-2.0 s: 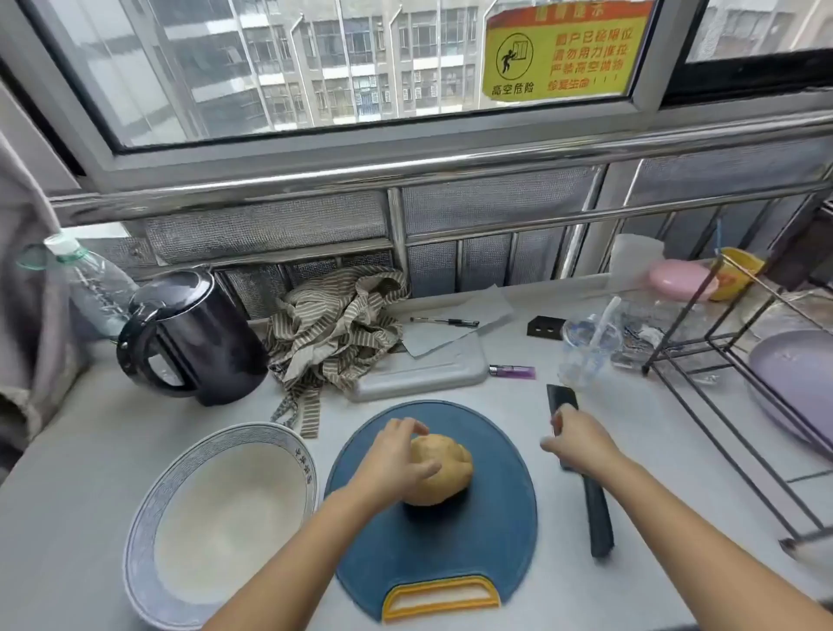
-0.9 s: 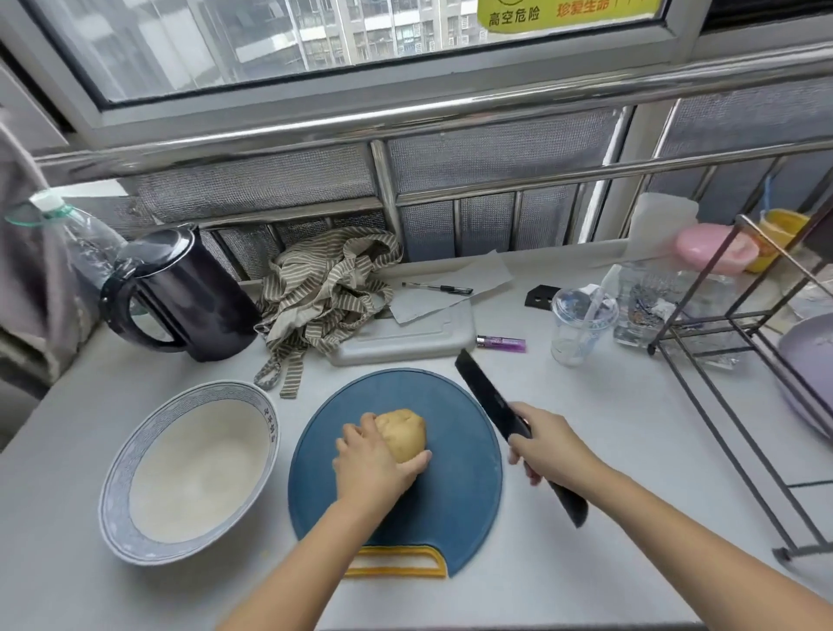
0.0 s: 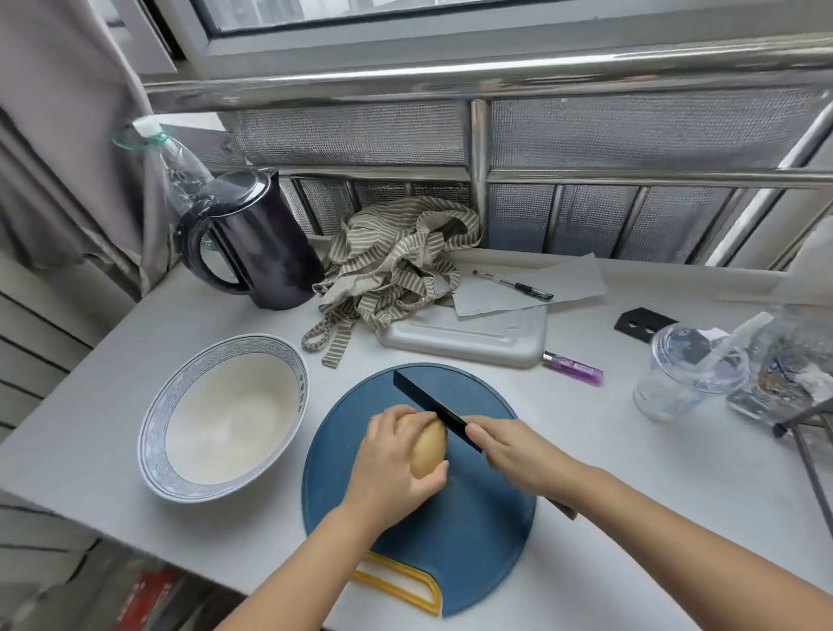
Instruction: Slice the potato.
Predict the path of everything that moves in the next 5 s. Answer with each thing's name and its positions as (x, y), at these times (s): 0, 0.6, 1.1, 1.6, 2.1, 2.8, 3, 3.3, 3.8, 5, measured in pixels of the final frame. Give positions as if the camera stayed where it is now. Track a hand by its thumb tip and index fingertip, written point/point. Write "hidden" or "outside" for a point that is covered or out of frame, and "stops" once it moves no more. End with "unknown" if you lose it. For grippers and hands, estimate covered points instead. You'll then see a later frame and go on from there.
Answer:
potato: (420, 448) (409, 453) (407, 452) (411, 449) (404, 446) (404, 450) (399, 448) (401, 451) (397, 448) (395, 455)
black kitchen knife: (480, 440) (474, 452) (472, 447) (476, 447) (459, 434) (461, 426) (454, 425) (454, 426) (447, 425) (450, 433)
left hand: (447, 464)/(437, 415) (433, 468)/(422, 420) (429, 466)/(420, 417) (433, 462)/(427, 415) (425, 457)/(421, 411) (424, 444)/(423, 408) (419, 442)/(419, 406) (422, 445)/(421, 409) (415, 438)/(415, 403) (414, 458)/(412, 413)
right hand: (469, 422)/(451, 429) (465, 447)/(475, 454) (466, 440)/(489, 457) (465, 433)/(492, 450) (447, 420)/(473, 437) (447, 408)/(467, 425) (442, 409)/(462, 427) (441, 406)/(459, 425) (438, 410)/(459, 429) (441, 416)/(460, 434)

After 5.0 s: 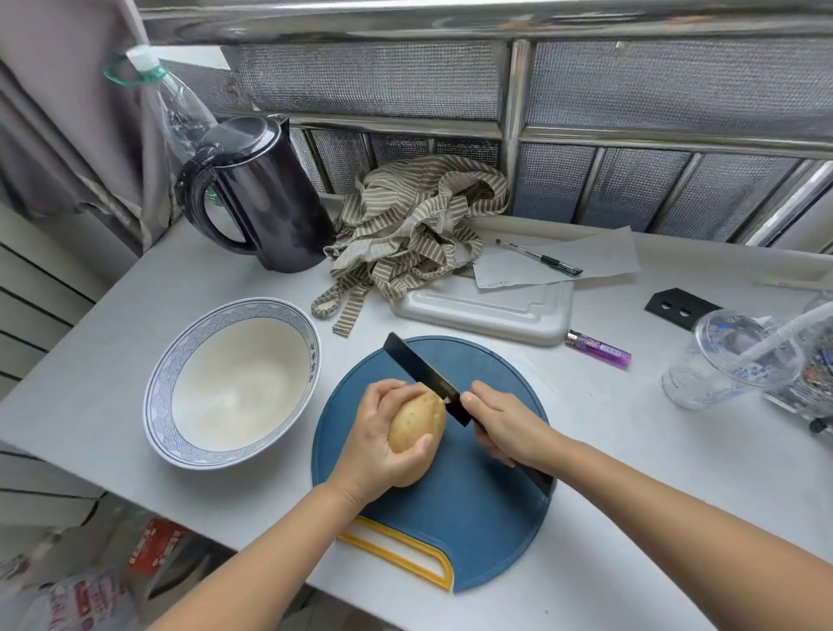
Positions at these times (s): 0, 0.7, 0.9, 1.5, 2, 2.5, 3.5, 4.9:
black kitchen knife: (470, 412) (490, 445) (489, 446) (489, 440) (475, 428) (484, 442) (463, 426) (489, 427)
right hand: (460, 394)/(480, 413) (484, 448)/(504, 458) (483, 448)/(502, 457) (480, 434)/(507, 450) (459, 412)/(487, 431) (467, 423)/(496, 443) (452, 410)/(472, 427) (479, 417)/(500, 435)

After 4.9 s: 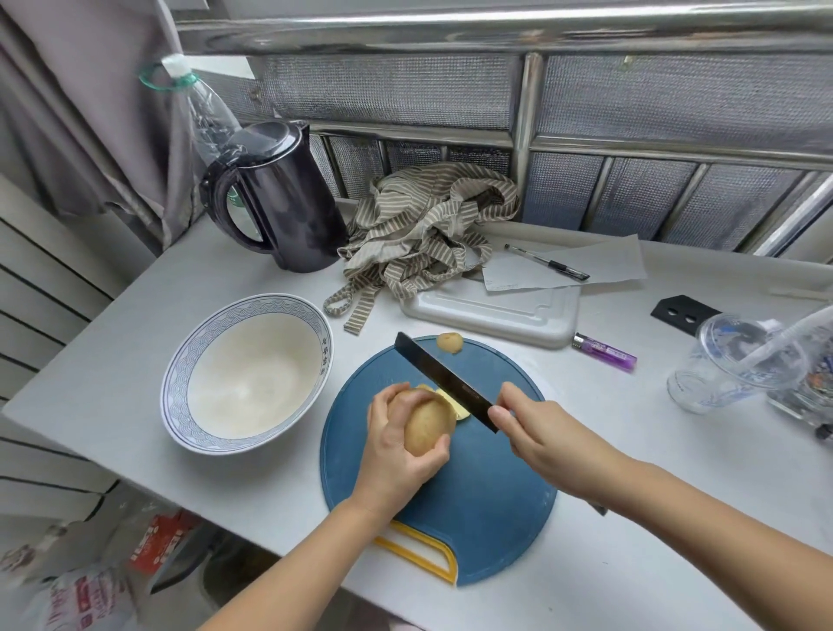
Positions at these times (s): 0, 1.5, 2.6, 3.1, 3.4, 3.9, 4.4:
black kitchen knife: (496, 419) (484, 437) (464, 425) (461, 427) (447, 423) (455, 433) (445, 424)
left hand: (450, 438)/(438, 395) (449, 439)/(432, 400) (438, 436)/(429, 395) (435, 438)/(425, 397) stops
right hand: (487, 409)/(507, 427) (467, 425)/(495, 443) (468, 409)/(499, 463) (464, 411)/(494, 466) (447, 407)/(476, 463) (460, 420)/(489, 474) (448, 407)/(475, 460)

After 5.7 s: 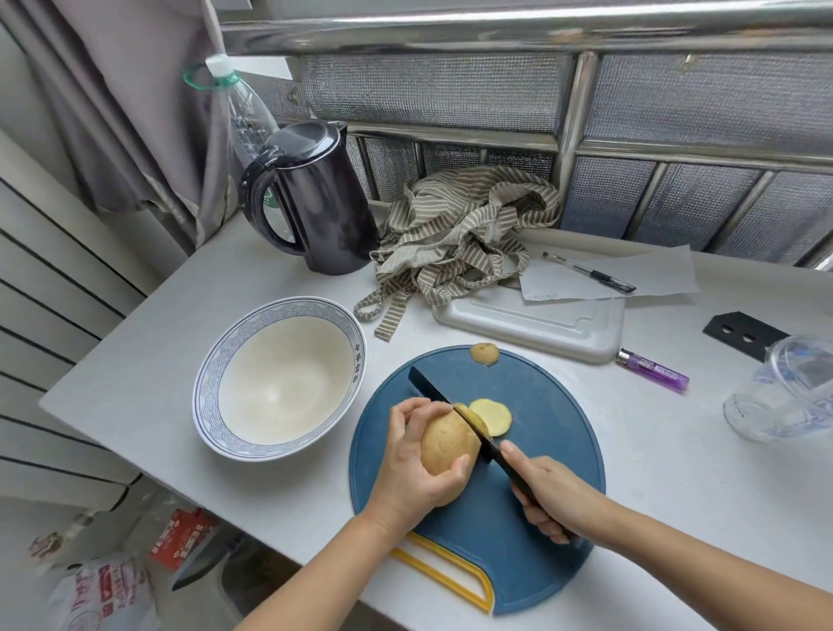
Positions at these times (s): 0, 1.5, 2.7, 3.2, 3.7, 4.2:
black kitchen knife: (491, 450) (530, 473) (538, 472) (511, 464) (513, 466) (517, 484)
right hand: (500, 439)/(529, 493) (536, 466)/(587, 522) (538, 458)/(596, 520) (516, 452)/(563, 517) (512, 450)/(556, 513) (519, 474)/(558, 548)

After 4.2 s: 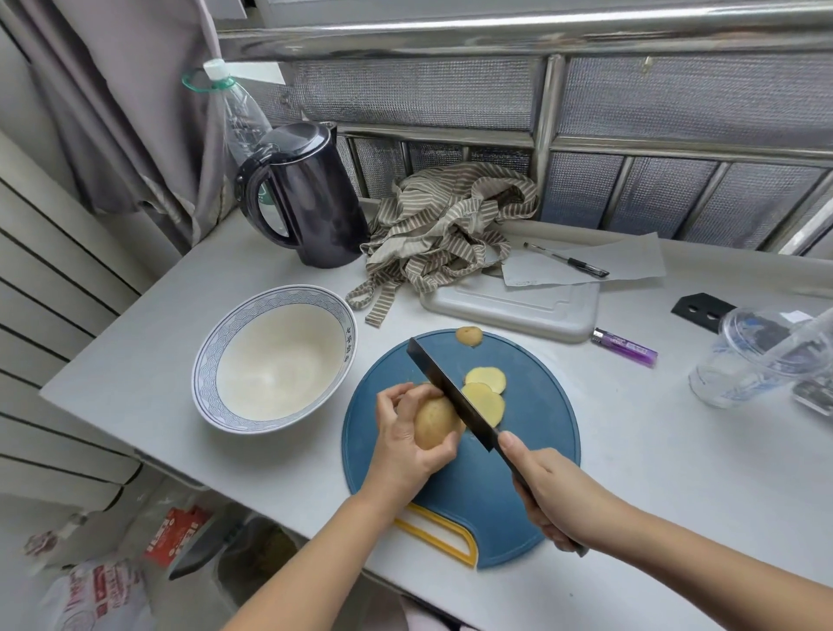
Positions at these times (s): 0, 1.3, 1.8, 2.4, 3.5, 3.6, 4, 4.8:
black kitchen knife: (495, 441) (480, 438) (477, 447) (474, 436) (496, 426) (497, 427) (496, 437) (467, 426)
left hand: (463, 436)/(448, 392) (457, 433)/(444, 390) (458, 440)/(446, 397) (450, 437)/(432, 390) (449, 426)/(436, 393) (451, 425)/(438, 392) (455, 426)/(437, 395) (448, 424)/(430, 390)
right hand: (496, 431)/(531, 496) (479, 426)/(516, 484) (475, 432)/(507, 487) (479, 424)/(507, 475) (499, 415)/(543, 473) (499, 416)/(545, 473) (497, 424)/(538, 487) (464, 411)/(499, 465)

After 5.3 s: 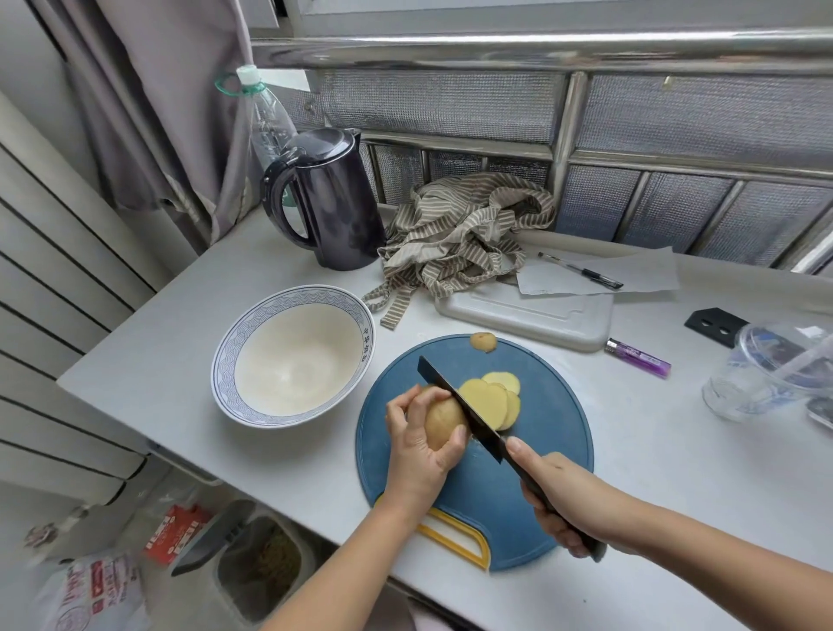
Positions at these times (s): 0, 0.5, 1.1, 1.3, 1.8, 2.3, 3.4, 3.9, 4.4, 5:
black kitchen knife: (505, 451) (495, 449) (482, 448) (491, 435) (520, 431) (524, 437) (525, 441) (511, 441) (480, 433) (496, 457)
right hand: (503, 439)/(543, 497) (492, 437)/(528, 493) (485, 436)/(517, 488) (497, 422)/(526, 474) (526, 418)/(562, 479) (528, 421)/(567, 483) (530, 425)/(569, 488) (519, 429)/(553, 489) (482, 422)/(514, 477) (498, 445)/(530, 505)

